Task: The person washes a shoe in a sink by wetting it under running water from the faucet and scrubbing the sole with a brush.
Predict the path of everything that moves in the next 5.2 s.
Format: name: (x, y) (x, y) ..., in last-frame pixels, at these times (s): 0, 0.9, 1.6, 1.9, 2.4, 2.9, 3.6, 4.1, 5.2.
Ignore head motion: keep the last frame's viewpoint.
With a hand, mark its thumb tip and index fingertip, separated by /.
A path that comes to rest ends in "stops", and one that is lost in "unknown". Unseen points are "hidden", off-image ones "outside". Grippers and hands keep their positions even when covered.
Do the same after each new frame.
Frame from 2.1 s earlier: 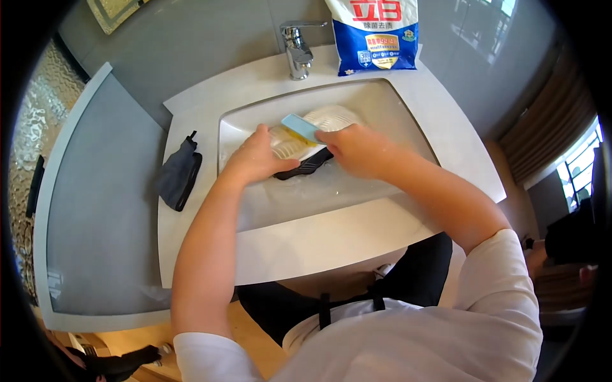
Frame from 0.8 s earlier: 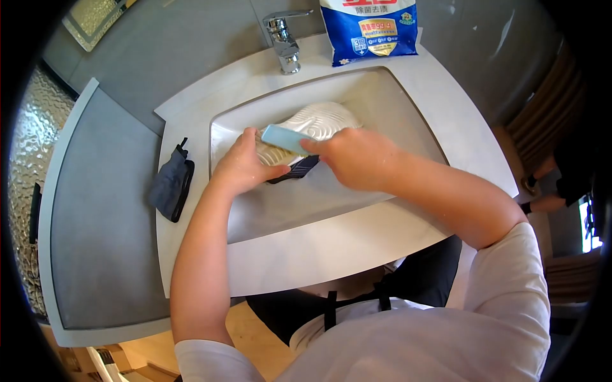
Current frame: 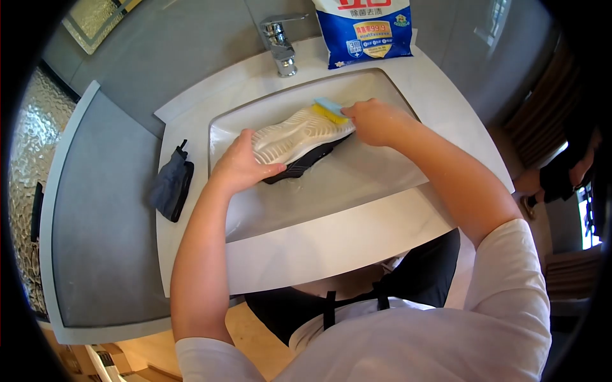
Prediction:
black sneaker with white sole: (301, 141) (306, 137) (305, 134) (300, 139) (294, 145) (294, 145) (294, 145) (283, 146) (288, 150)
light blue scrub brush with yellow bristles: (342, 115) (298, 141) (296, 143) (357, 113) (326, 118) (292, 139) (312, 127) (294, 109) (276, 128)
right hand: (361, 125)/(339, 113) (332, 150)/(312, 137) (328, 158)/(303, 143) (371, 124)/(359, 113) (349, 130)/(330, 116) (327, 154)/(306, 139) (334, 139)/(315, 127) (329, 128)/(305, 108) (310, 135)/(306, 121)

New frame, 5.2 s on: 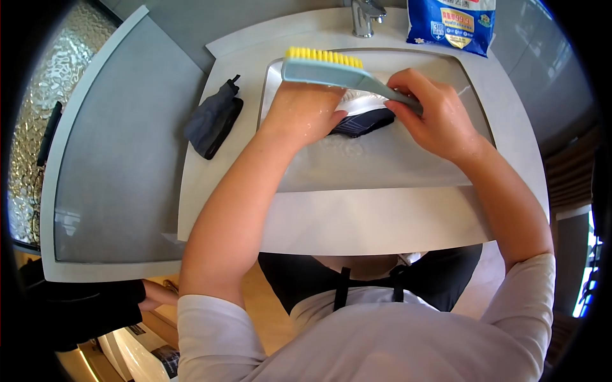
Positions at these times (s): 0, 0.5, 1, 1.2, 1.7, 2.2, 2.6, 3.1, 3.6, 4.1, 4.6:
black sneaker with white sole: (356, 110) (353, 115) (353, 115) (350, 116) (354, 102) (355, 107) (357, 109) (358, 94) stops
light blue scrub brush with yellow bristles: (358, 80) (350, 97) (350, 96) (353, 97) (380, 74) (383, 90) (377, 96) (409, 87) (416, 90) (432, 100) (407, 87)
left hand: (339, 111)/(341, 83) (339, 118)/(336, 94) (338, 111)/(333, 88) (335, 112)/(331, 88) (333, 111)/(321, 72) (339, 122)/(313, 64) (343, 123)/(322, 71) (331, 123)/(334, 59) (337, 122)/(324, 58) stops
right hand: (393, 99)/(393, 83) (394, 110)/(375, 89) (394, 113)/(379, 91) (397, 111)/(382, 90) (408, 91)/(397, 79) (404, 109)/(386, 96) (415, 112)/(400, 103) (427, 117)/(418, 108) (430, 117)/(425, 107) (442, 118)/(436, 111) (431, 107)/(411, 93)

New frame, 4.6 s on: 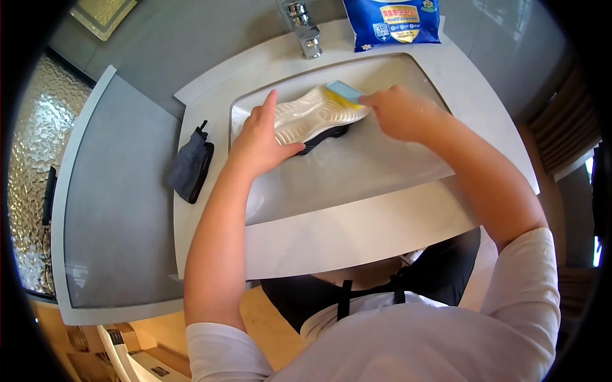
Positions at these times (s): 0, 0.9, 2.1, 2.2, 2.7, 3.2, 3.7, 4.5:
light blue scrub brush with yellow bristles: (357, 98) (348, 157) (315, 120) (339, 100) (332, 108) (332, 111) (314, 130) (364, 94)
right hand: (383, 112)/(363, 102) (374, 153)/(348, 149) (352, 130)/(323, 120) (364, 114)/(338, 102) (362, 120)/(338, 111) (360, 125)/(339, 115) (347, 144)/(323, 131) (374, 105)/(358, 93)

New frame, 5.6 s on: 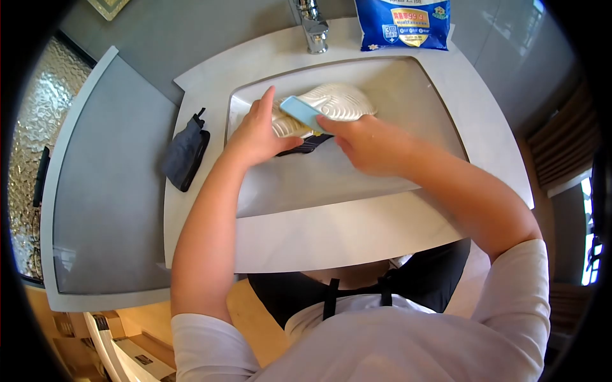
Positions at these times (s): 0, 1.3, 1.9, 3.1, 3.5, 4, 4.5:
light blue scrub brush with yellow bristles: (317, 120) (356, 100) (333, 110) (348, 101) (361, 95) (355, 99) (327, 114)
right hand: (354, 140)/(335, 120) (372, 120)/(358, 103) (363, 127)/(349, 109) (372, 128)/(351, 106) (373, 113)/(354, 95) (373, 115)/(357, 98) (356, 128)/(339, 113)

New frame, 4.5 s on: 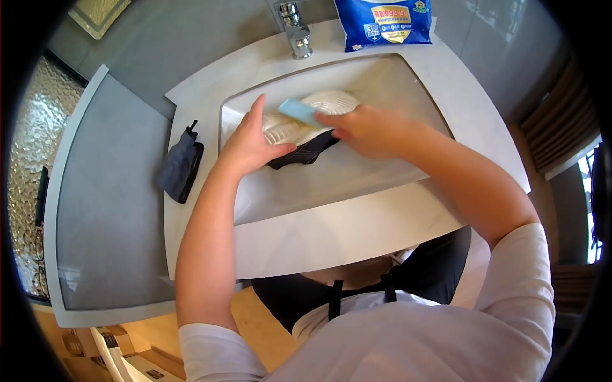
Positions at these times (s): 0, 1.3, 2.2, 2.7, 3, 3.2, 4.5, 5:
black sneaker with white sole: (306, 132) (312, 140) (313, 140) (308, 119) (303, 124) (303, 122) (301, 119) (302, 116)
light blue scrub brush with yellow bristles: (315, 117) (348, 91) (358, 92) (358, 95) (324, 109) (345, 100) (346, 100) (370, 94)
left hand: (290, 147)/(261, 96) (289, 141)/(279, 146) (297, 152)/(277, 122) (284, 152)/(271, 94) (283, 155)/(271, 94) (287, 156)/(270, 93) (288, 150)/(264, 93) (288, 149)/(262, 96)
right hand: (344, 129)/(326, 115) (366, 113)/(344, 97) (379, 108)/(363, 94) (374, 115)/(359, 101) (356, 130)/(336, 112) (368, 120)/(355, 103) (364, 109)/(351, 99) (381, 102)/(375, 99)

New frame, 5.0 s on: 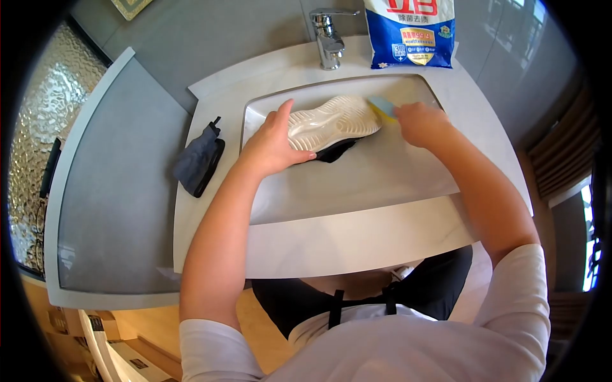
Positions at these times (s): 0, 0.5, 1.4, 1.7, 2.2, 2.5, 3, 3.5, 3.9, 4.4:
black sneaker with white sole: (327, 126) (322, 133) (325, 130) (324, 128) (314, 135) (317, 131) (317, 135) (313, 138) stops
light blue scrub brush with yellow bristles: (391, 112) (349, 124) (335, 130) (371, 111) (349, 116) (384, 109) (371, 111) (354, 122) (364, 114) (339, 132)
right hand: (401, 121)/(395, 117) (372, 141)/(359, 128) (363, 140)/(348, 131) (387, 128)/(378, 117) (372, 127)/(360, 113) (393, 118)/(382, 106) (382, 121)/(370, 107) (381, 136)/(365, 120) (387, 127)/(371, 112) (368, 142)/(355, 125)

